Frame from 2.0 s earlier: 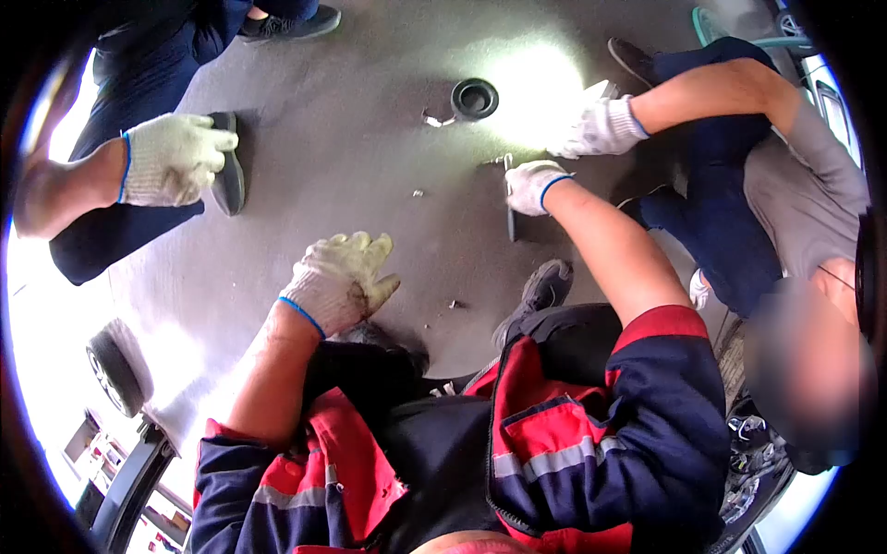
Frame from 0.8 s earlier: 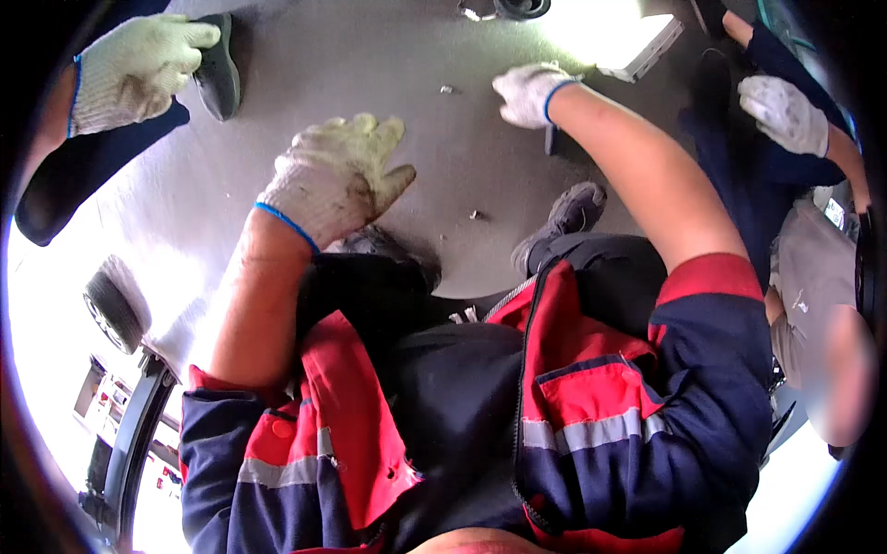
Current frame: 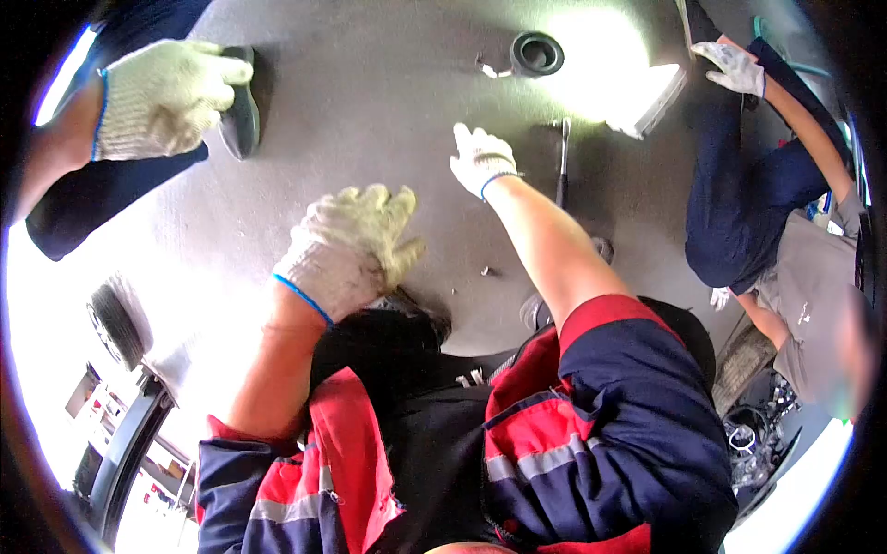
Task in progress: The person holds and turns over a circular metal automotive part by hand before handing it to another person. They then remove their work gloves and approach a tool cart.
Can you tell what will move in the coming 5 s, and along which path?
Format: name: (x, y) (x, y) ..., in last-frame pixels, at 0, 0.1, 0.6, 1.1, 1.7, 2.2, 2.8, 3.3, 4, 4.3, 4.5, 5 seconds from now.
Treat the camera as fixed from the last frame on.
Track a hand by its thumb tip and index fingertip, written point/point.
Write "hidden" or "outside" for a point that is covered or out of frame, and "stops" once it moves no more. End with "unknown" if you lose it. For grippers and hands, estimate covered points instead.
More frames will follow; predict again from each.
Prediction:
small metal socket: hidden hidden hidden (469, 106) (410, 151) (423, 139) (431, 143) (485, 206) (488, 209) (511, 209) (515, 205) hidden
left hand: (410, 248)/(398, 196) (414, 251)/(402, 199) (428, 249)/(417, 198) (427, 212)/(403, 175) (404, 134)/(416, 133) (411, 143)/(420, 139) (423, 159)/(426, 153) (477, 233)/(470, 212) (461, 208)/(469, 201) (499, 217)/(500, 210) (502, 218)/(503, 210) (477, 197)/(477, 188)
right hand: (458, 157)/(465, 139) (463, 156)/(464, 146) (481, 155)/(480, 154) (465, 110)/(470, 108) (419, 161)/(421, 132) (436, 163)/(437, 137) (444, 164)/(441, 142) (498, 238)/(495, 214) (533, 238)/(539, 203) (548, 233)/(557, 211) (541, 225)/(547, 203) (507, 228)/(520, 210)

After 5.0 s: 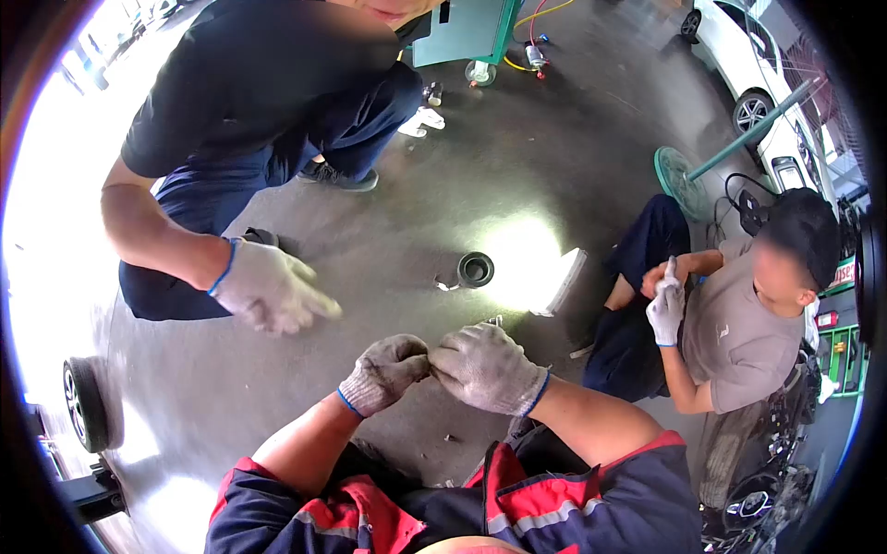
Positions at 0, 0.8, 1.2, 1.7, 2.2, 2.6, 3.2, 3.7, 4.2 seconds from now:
left hand: (428, 363)/(428, 361) (429, 356)/(432, 354) (435, 408)/(424, 410) (297, 494)/(285, 496) (571, 541)/(513, 539) (697, 155)/(528, 234) unknown
right hand: (439, 371)/(443, 363) (439, 372)/(444, 352) (469, 407)/(466, 399) (651, 430)/(648, 424) (728, 464)/(720, 461) (774, 352)/(750, 351) (730, 1)/(721, 22) outside outside

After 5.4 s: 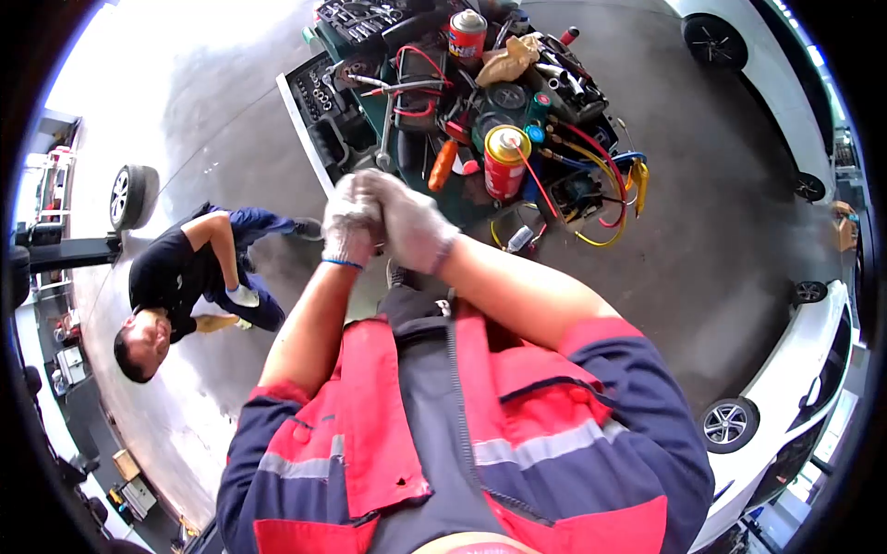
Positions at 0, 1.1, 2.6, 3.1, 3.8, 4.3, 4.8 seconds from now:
white knit work glove: hidden (355, 333) (355, 380) (319, 358) (342, 331) (436, 322) (507, 312)
white knit work glove: hidden hidden hidden hidden (345, 379) (419, 338) (466, 320)
left hand: (354, 180)/(370, 176) (309, 357)/(317, 350) (314, 400)/(328, 395) (280, 380)/(291, 353) (337, 369)/(335, 325) (439, 331)/(446, 309) (492, 334)/(497, 303)
right hand: (362, 198)/(347, 189) (310, 367)/(308, 377) (333, 417)/(319, 403) (281, 344)/(301, 346) (294, 286)/(311, 281) (418, 297)/(431, 285) (499, 278)/(505, 276)

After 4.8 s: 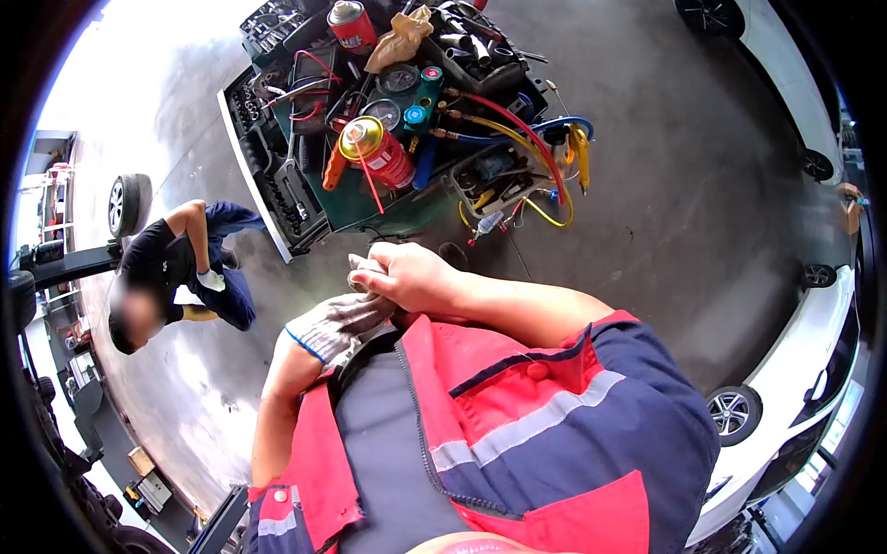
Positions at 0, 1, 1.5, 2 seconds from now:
white knit work glove: (380, 313) (438, 214) (421, 65) (441, 59)
white knit work glove: (338, 321) (431, 224) (420, 71) (447, 60)
left hand: (350, 338)/(359, 306) (391, 299)/(399, 271) (353, 291)/(347, 273) (354, 290)/(347, 273)
right hand: (354, 281)/(377, 275) (458, 213)/(432, 177) (429, 87)/(429, 44) (471, 156)/(468, 155)

